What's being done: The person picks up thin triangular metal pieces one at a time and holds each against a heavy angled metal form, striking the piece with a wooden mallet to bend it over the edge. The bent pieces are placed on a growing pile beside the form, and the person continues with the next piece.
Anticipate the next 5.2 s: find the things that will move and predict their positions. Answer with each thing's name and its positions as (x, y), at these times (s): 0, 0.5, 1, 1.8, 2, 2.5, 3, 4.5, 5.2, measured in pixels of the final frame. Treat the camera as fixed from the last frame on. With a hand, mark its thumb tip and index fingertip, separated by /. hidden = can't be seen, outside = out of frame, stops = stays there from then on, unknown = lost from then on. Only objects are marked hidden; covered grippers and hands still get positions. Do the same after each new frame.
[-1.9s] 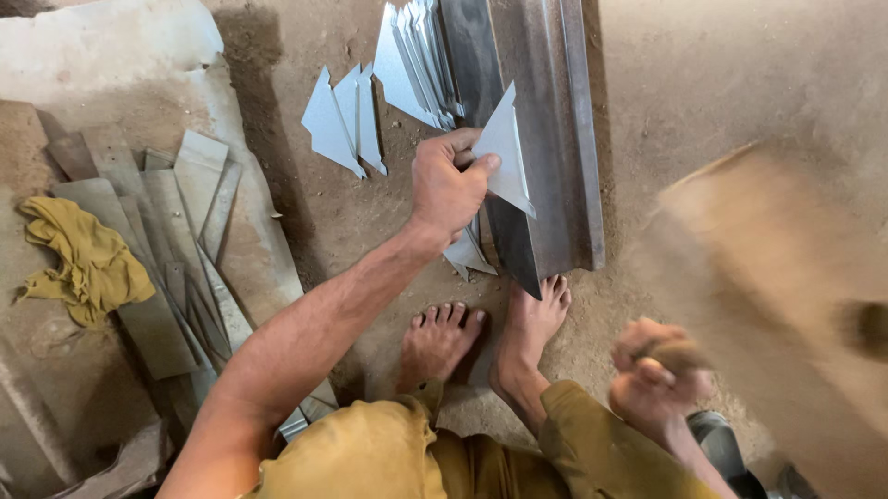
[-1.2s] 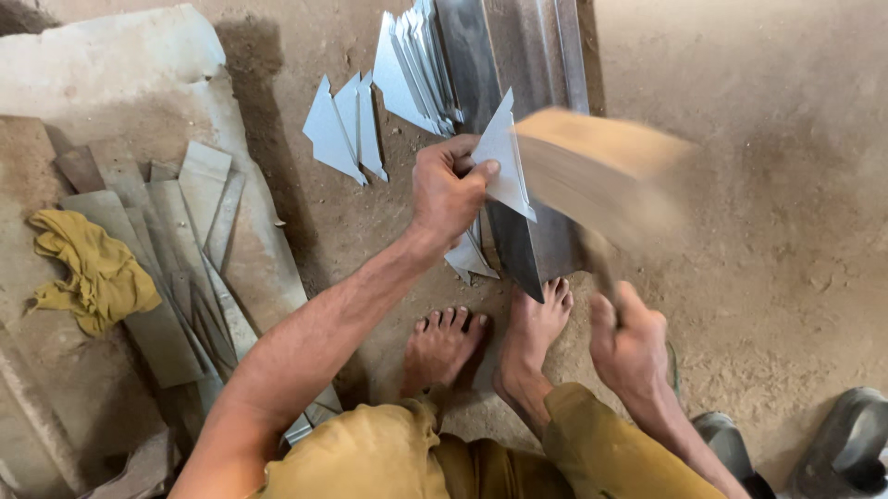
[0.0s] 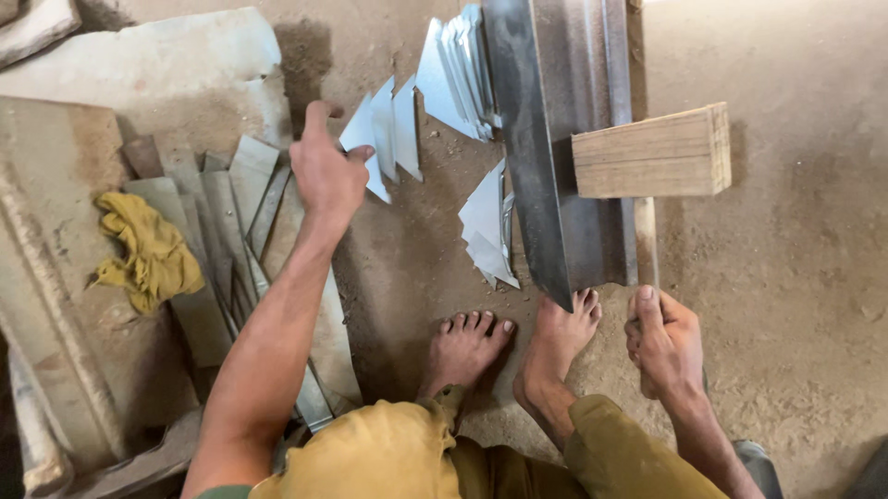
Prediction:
wooden mallet: (651, 155) (701, 150) (799, 298) (697, 138) (646, 165) (653, 181) (653, 162) (709, 134) (685, 170)
triangular metal piece: (361, 141) (536, 166) (539, 167) (538, 167) (539, 166) (484, 217) hidden hidden hidden
triangular metal piece: (383, 122) (383, 122) (383, 122) (383, 122) (383, 122) (377, 124) (531, 155) (537, 158) (478, 216)
left hand: (371, 151)/(343, 115) (529, 172)/(533, 153) (530, 171)/(535, 153) (530, 169)/(535, 154) (530, 175)/(534, 160) (392, 157)/(351, 113) (521, 173)/(522, 154) (528, 170)/(531, 158) (414, 156)/(374, 115)
right hand: (647, 290)/(634, 321) (665, 312)/(647, 333) (692, 357)/(681, 363) (652, 308)/(642, 331) (630, 302)/(633, 310) (643, 311)/(635, 340) (638, 300)/(630, 328) (652, 303)/(643, 314) (653, 303)/(641, 332)

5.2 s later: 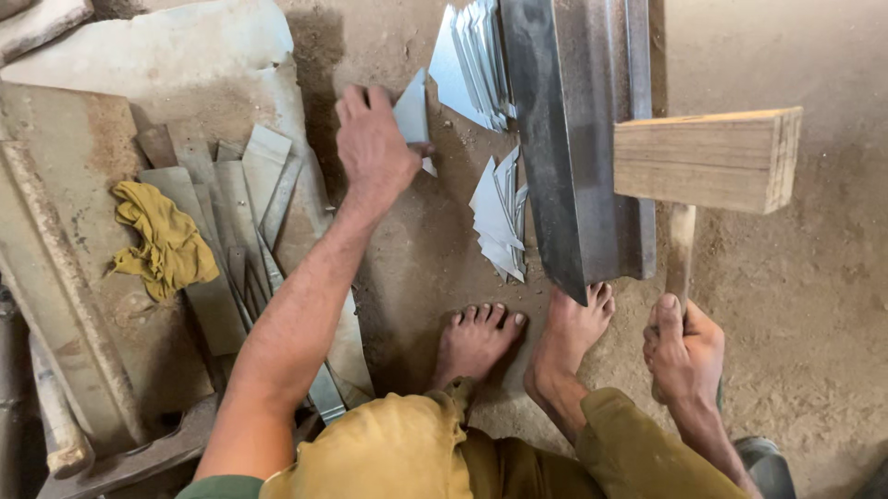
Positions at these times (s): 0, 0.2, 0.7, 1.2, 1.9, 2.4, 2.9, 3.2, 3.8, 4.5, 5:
wooden mallet: (705, 162) (704, 168) (792, 172) (734, 235) (698, 116) (666, 169) (665, 166) (696, 156) (830, 269) (681, 204) (836, 183)
triangular metal piece: (412, 116) (418, 125) (556, 151) (556, 151) (559, 152) (491, 236) (491, 236) (491, 236) hidden hidden hidden
triangular metal piece: (447, 65) (447, 65) (447, 65) (447, 65) (447, 65) (447, 65) (402, 80) (512, 134) (554, 150) stops
left hand: (426, 147)/(386, 104) (422, 139)/(401, 110) (545, 161)/(550, 137) (545, 161)/(550, 134) (544, 164)/(550, 142) (483, 168)/(484, 154) (400, 76)/(378, 56) (491, 150)/(485, 108) (544, 158)/(549, 138) stops
right hand: (667, 298)/(655, 327) (668, 305)/(657, 333) (695, 326)/(668, 345) (659, 321)/(658, 318) (663, 296)/(654, 323) (648, 293)/(640, 322) (653, 296)/(645, 326) (662, 299)/(652, 329) (735, 323)/(695, 330) (647, 312)/(661, 328) (707, 325)/(677, 333)

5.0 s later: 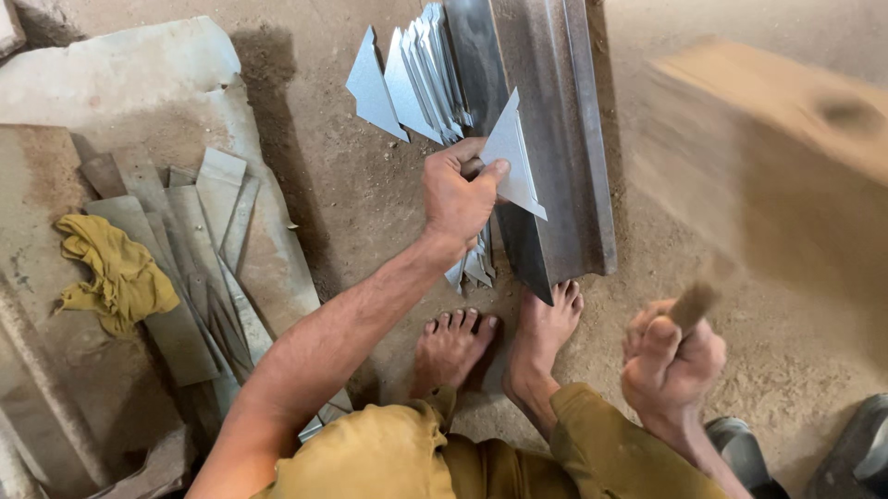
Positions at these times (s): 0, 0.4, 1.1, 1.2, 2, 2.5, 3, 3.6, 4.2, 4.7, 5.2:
wooden mallet: (770, 173) (616, 158) (608, 160) (607, 155) (597, 178) (754, 199) (632, 120) (617, 159) (638, 164) (604, 172) (759, 202)
triangular metal piece: (511, 155) (473, 199) hidden hidden hidden hidden hidden hidden hidden hidden hidden
triangular metal piece: (370, 86) (370, 86) (478, 148) (498, 149) (504, 148) (508, 151) (503, 181) (456, 206) hidden hidden hidden
triangular metal piece: hidden hidden (397, 86) (397, 86) (397, 86) (397, 86) (397, 86) (388, 97) (479, 154) (507, 150) (507, 153)
left hand: (504, 163)/(508, 145) (459, 171)/(441, 139) (475, 165)/(475, 128) (496, 162)/(496, 138) (501, 162)/(500, 127) (503, 163)/(504, 134) (498, 193)/(495, 169) (404, 111)/(366, 101) (470, 170)/(475, 141) (498, 162)/(506, 139) (500, 163)/(507, 134)
right hand: (666, 316)/(641, 325) (615, 290)/(612, 320) (612, 293)/(612, 323) (612, 292)/(613, 322) (603, 299)/(616, 313) (652, 306)/(635, 313) (621, 269)/(614, 297) (616, 284)/(613, 313) (622, 296)/(617, 322) (608, 296)/(615, 305) (657, 316)/(637, 320)

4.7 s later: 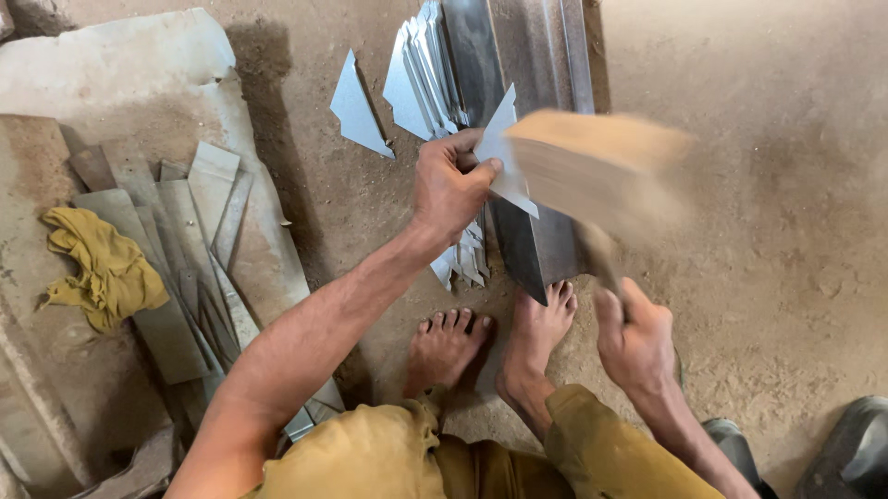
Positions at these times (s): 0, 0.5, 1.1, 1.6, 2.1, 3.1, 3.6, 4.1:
wooden mallet: (599, 173) (752, 204) (774, 164) (613, 162) (606, 164) (612, 148) (736, 193) (632, 131)
triangular metal piece: (504, 150) (504, 152) (507, 153) (459, 212) hidden hidden hidden hidden
triangular metal piece: (355, 107) (355, 107) (355, 107) (355, 107) (431, 133) (505, 150) (505, 150) (496, 190)
left hand: (495, 162)/(503, 138) (497, 163)/(504, 134) (497, 164)/(503, 137) (403, 150)/(358, 111) (421, 143)/(410, 108) (499, 161)/(502, 146) (500, 161)/(504, 147) (491, 200)/(489, 188)
right hand: (602, 297)/(609, 305) (651, 316)/(631, 320) (669, 308)/(642, 320) (611, 287)/(610, 318) (611, 298)/(605, 325) (609, 296)/(610, 313) (633, 294)/(617, 297) (616, 272)/(608, 300)

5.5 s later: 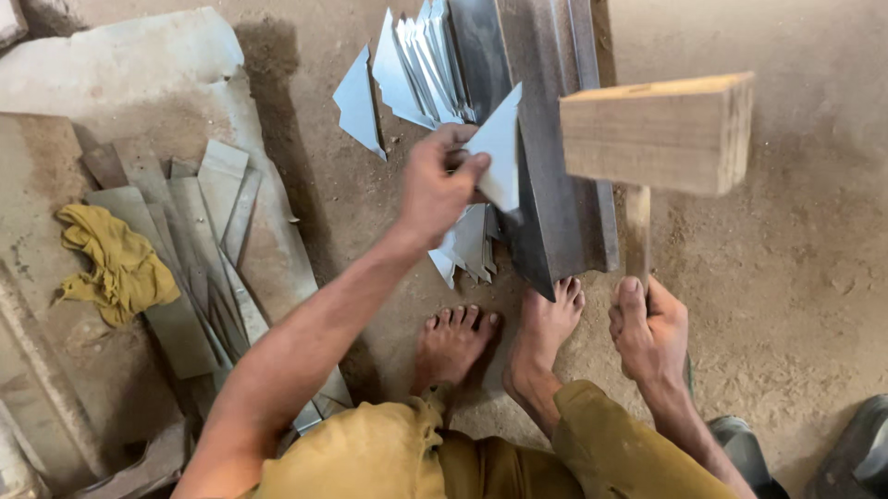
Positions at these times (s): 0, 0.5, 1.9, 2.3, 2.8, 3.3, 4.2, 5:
wooden mallet: (656, 134) (731, 236) (652, 121) (614, 155) (615, 155) (614, 144) (731, 256) (745, 145)
triangular metal piece: (498, 148) (514, 152) (511, 161) (464, 192) (464, 192) hidden hidden hidden
triangular metal piece: (357, 103) (357, 103) (357, 103) (357, 103) (352, 103) (505, 150) (510, 148) (512, 150)
left hand: (485, 156)/(489, 140) (505, 160)/(511, 145) (499, 173)/(502, 163) (375, 129)/(332, 99) (378, 124)/(316, 76) (499, 159)/(496, 135) (505, 159)/(506, 135) (506, 160)/(506, 138)
right hand: (628, 282)/(616, 308) (642, 309)/(625, 312) (623, 271)/(617, 296) (611, 284)/(609, 313) (616, 286)/(614, 316) (612, 281)/(608, 307) (628, 309)/(626, 319) (640, 299)/(631, 314)

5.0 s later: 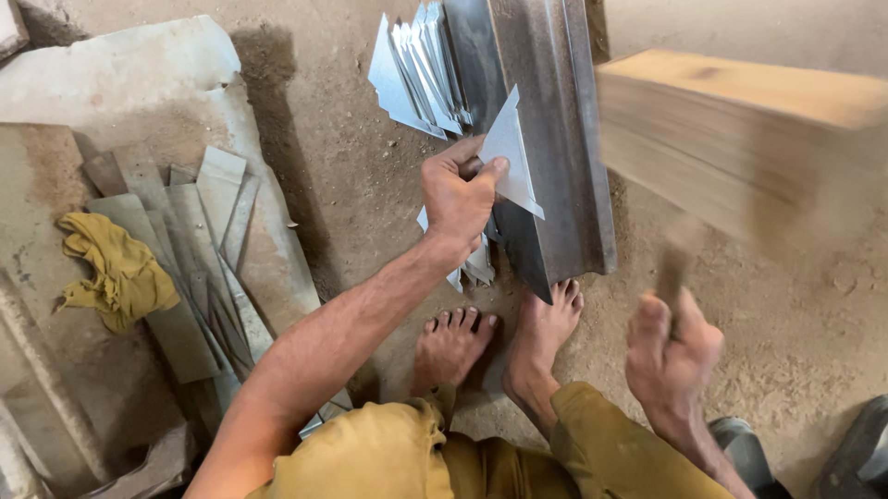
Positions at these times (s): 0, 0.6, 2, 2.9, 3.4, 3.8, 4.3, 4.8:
wooden mallet: (742, 146) (657, 117) (631, 169) (608, 166) (612, 146) (833, 234) (620, 161) (771, 240)
triangular metal piece: (509, 152) (510, 151) (509, 152) (456, 238) hidden hidden hidden hidden
triangular metal piece: (386, 72) (386, 72) (386, 72) (362, 85) (503, 152) stops
left hand: (503, 162)/(503, 140) (505, 157)/(503, 138) (499, 158)/(504, 142) (376, 97)/(346, 65) (498, 159)/(499, 135) (501, 158)/(501, 134) (505, 156)/(506, 135) (504, 158)/(508, 138)
right hand: (638, 300)/(630, 315) (623, 272)/(619, 304) (616, 297)/(618, 309) (614, 295)/(616, 324) (618, 292)/(609, 315) (724, 379)/(686, 361) (624, 300)/(626, 319) (664, 324)/(644, 324)

